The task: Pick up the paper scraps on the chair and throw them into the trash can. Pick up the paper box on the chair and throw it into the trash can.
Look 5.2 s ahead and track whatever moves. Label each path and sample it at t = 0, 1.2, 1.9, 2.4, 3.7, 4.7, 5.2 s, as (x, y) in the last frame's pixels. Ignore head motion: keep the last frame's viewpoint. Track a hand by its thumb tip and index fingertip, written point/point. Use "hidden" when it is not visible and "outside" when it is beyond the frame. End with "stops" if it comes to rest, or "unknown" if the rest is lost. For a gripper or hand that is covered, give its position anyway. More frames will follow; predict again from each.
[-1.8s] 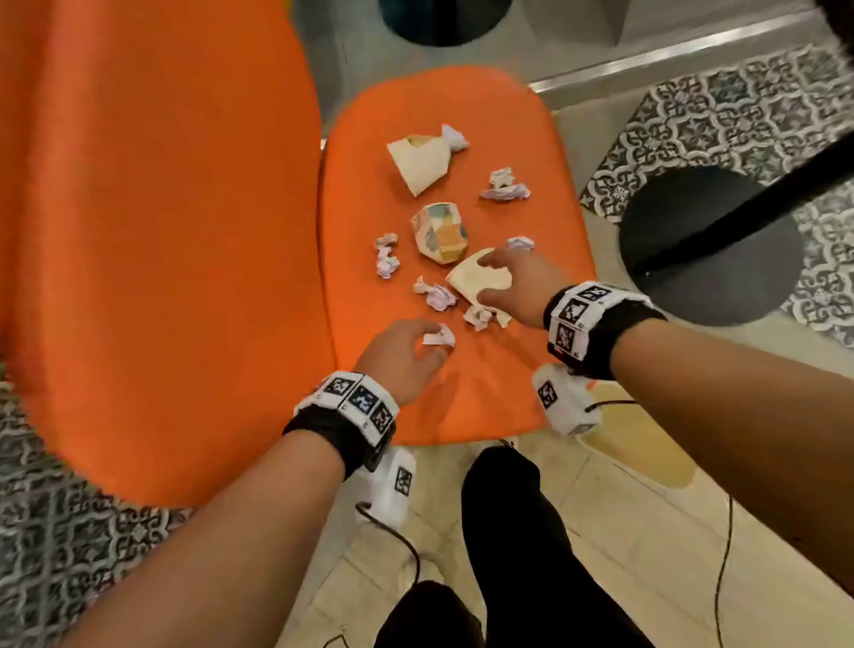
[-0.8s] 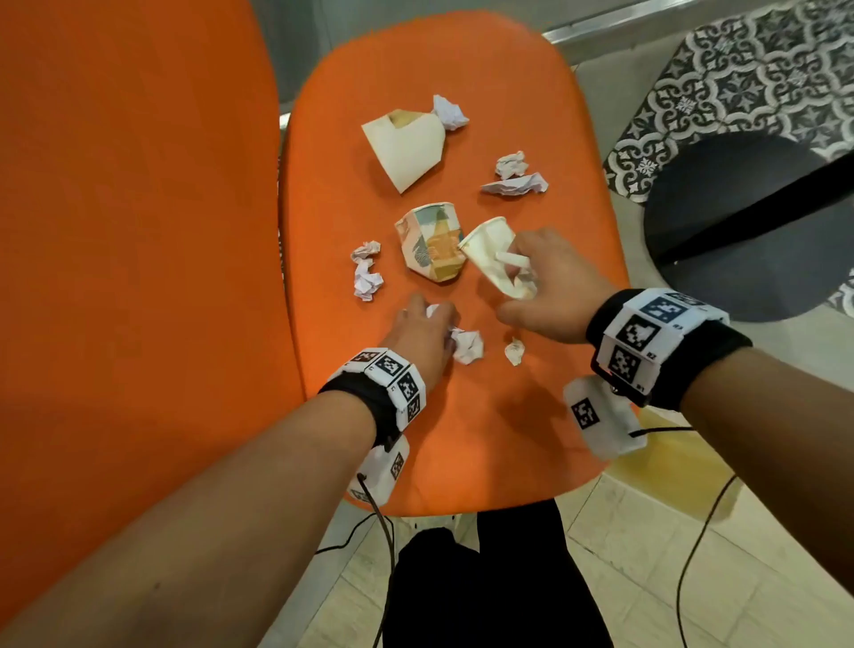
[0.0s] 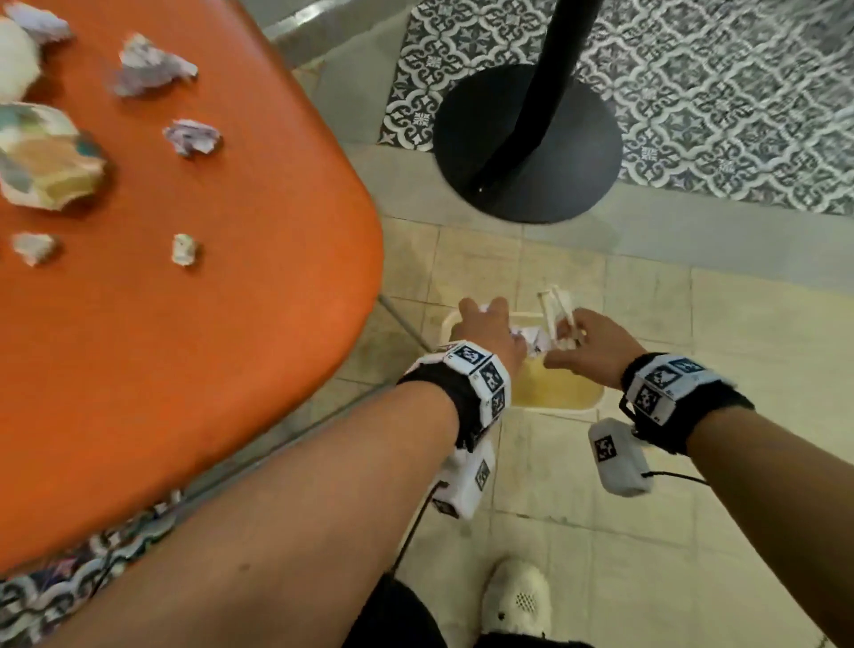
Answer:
colorful patterned paper box: (47, 158) (47, 158) (47, 158) (47, 158) hidden (40, 126) outside
cream paper box with brown base: (13, 60) (13, 60) (13, 60) (13, 60) (13, 60) (13, 60) (27, 80)
tiny cream paper scrap: (35, 247) (65, 248) hidden hidden hidden hidden hidden
twisted white paper scraps: outside outside outside (6, 220) hidden hidden hidden
small lilac paper ball: (192, 136) (192, 136) (144, 115) hidden hidden hidden hidden
left hand: (518, 335)/(501, 319) (56, 246)/(74, 227) (15, 216)/(2, 191) (1, 205)/outside (496, 386)/(498, 323) (82, 150)/(39, 95) outside
right hand: (534, 363)/(554, 336) (155, 254)/(152, 266) (138, 110)/(156, 117) (120, 82)/(140, 69) (519, 380)/(511, 335) outside (21, 69)/outside

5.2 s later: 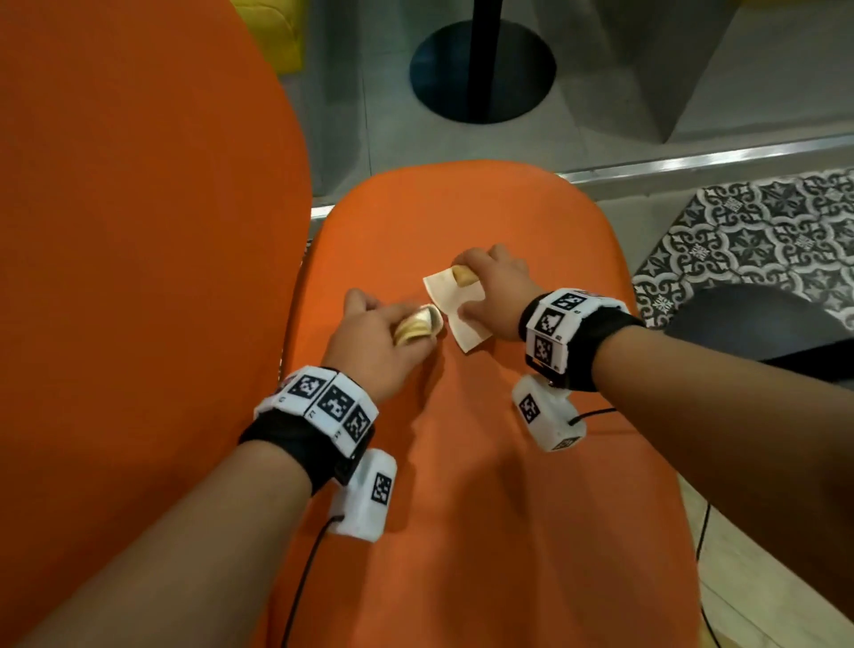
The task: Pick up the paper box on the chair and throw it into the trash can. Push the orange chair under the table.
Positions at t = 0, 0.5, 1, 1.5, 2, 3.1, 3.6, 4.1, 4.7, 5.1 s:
orange chair: (400, 428) (400, 428) (400, 428) (400, 428) (400, 428) (400, 428) (400, 428) (191, 431) hidden hidden
colorful patterned paper box: (419, 325) (728, 646) outside outside hidden hidden hidden hidden hidden hidden
cream paper box with brown base: (460, 306) (765, 605) outside outside hidden hidden hidden hidden hidden hidden
left hand: (436, 336)/(423, 307) (686, 593)/(676, 514) outside outside unknown
right hand: (466, 306)/(454, 268) (747, 586)/(757, 488) outside outside unknown

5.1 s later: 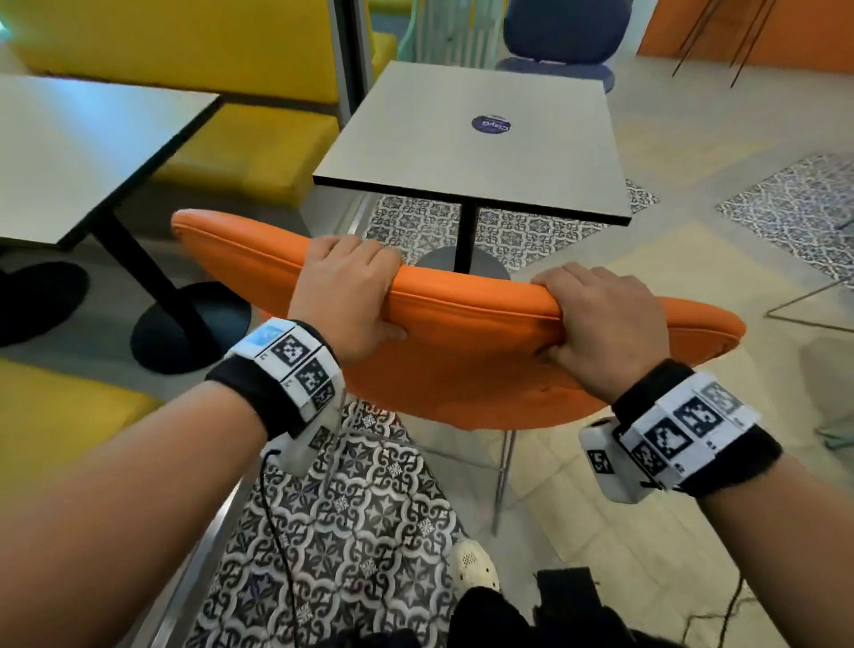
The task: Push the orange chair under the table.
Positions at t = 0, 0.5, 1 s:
orange chair: (460, 341) (484, 238) (490, 185)
left hand: (404, 340)/(394, 274) (449, 228)/(438, 176) (451, 173)/(441, 129)
right hand: (549, 357)/(538, 292) (549, 238)/(547, 185) (547, 170)/(541, 138)

